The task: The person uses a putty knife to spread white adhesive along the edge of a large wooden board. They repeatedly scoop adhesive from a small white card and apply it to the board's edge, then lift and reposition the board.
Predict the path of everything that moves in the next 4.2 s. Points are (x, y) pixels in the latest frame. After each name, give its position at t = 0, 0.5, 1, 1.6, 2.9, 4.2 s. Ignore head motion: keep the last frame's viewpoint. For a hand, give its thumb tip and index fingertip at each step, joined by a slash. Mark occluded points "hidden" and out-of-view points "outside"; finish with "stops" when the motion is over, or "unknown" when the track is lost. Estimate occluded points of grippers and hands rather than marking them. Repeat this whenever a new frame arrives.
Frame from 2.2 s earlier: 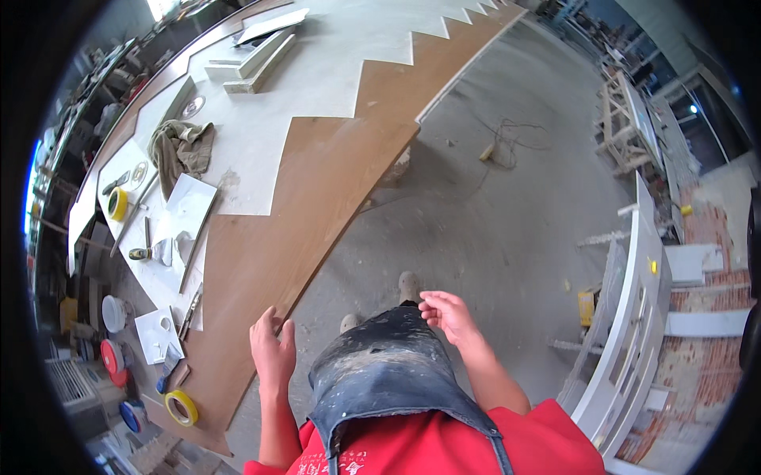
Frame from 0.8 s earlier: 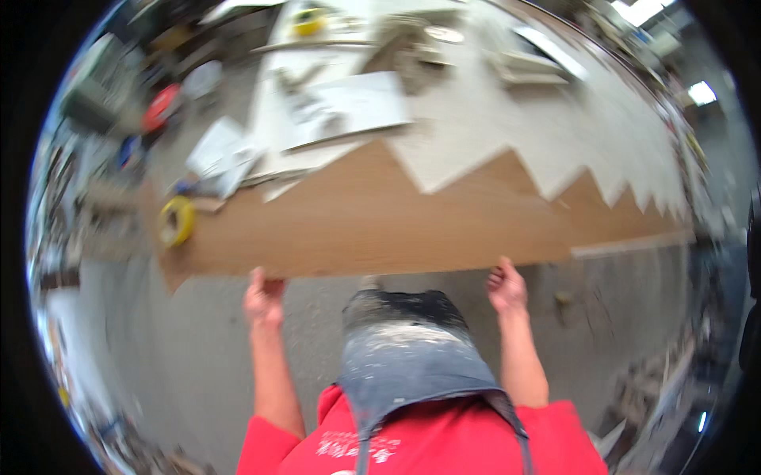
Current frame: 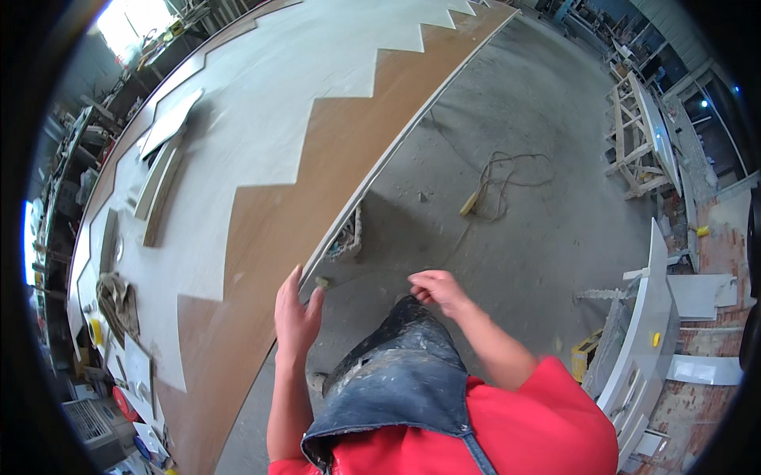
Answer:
brown zigzag-cut board: (335, 160) (375, 128) (361, 161) (350, 182) (423, 82) (405, 109)
brown zigzag-cut board: (473, 28) (473, 28) (473, 28) (473, 28) (473, 28) outside
left hand: (318, 292)/(298, 271) (364, 230)/(344, 214) (342, 241)/(353, 249) (337, 237)/(346, 239) (415, 139)/(422, 144) (503, 27)/(495, 23)
right hand: (416, 278)/(412, 282) (479, 188)/(472, 192) (461, 108)/(458, 117) (452, 102)/(455, 109) (481, 86)/(481, 95) (525, 35)/(523, 37)

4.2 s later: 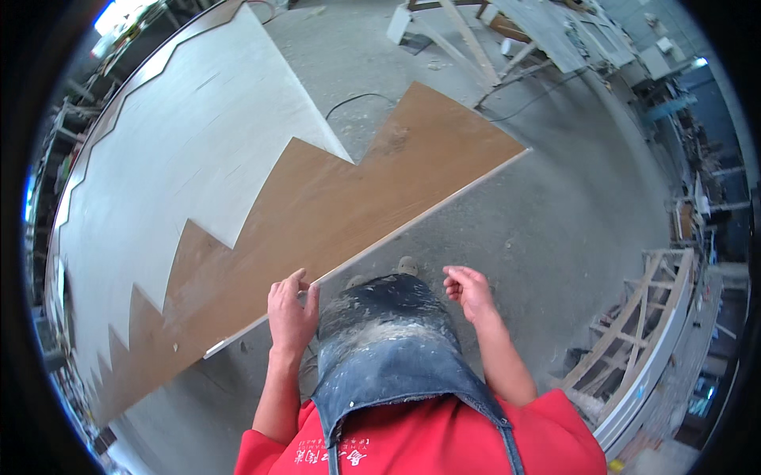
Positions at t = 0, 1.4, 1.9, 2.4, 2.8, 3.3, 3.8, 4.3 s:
brown zigzag-cut board: (339, 214) (283, 252) (337, 221) (311, 229) (280, 249) (269, 250) (306, 226) (270, 251)
left hand: (315, 291)/(302, 273) (238, 325)/(245, 318) (207, 349)/(217, 341) (215, 355)/(216, 341) (221, 342)/(218, 327) (221, 337)/(218, 326) unknown
right hand: (452, 269)/(445, 271) (444, 192)/(442, 201) (434, 209)/(432, 220) (430, 206)/(431, 214) (450, 189)/(445, 201) (454, 183)/(448, 194) stops

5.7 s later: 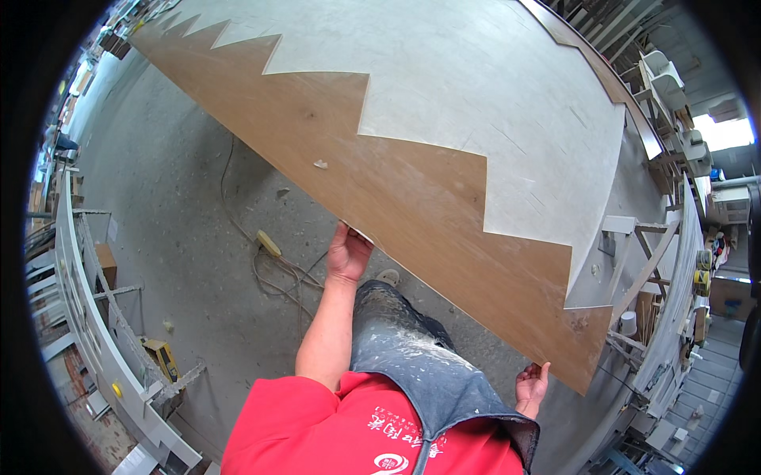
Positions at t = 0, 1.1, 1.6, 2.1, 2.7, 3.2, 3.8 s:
left hand: (338, 224)/(350, 211) (355, 219)/(357, 226) (358, 223)/(361, 224) (332, 207)/(338, 212) (328, 199)/(334, 202) (345, 219)/(357, 219) (343, 220)/(353, 215)
right hand: (550, 362)/(540, 362) (535, 352)/(526, 351) (532, 353)/(526, 349) (531, 352)/(524, 348) (530, 352)/(522, 349) (530, 351)/(514, 350) (506, 293)/(520, 280)

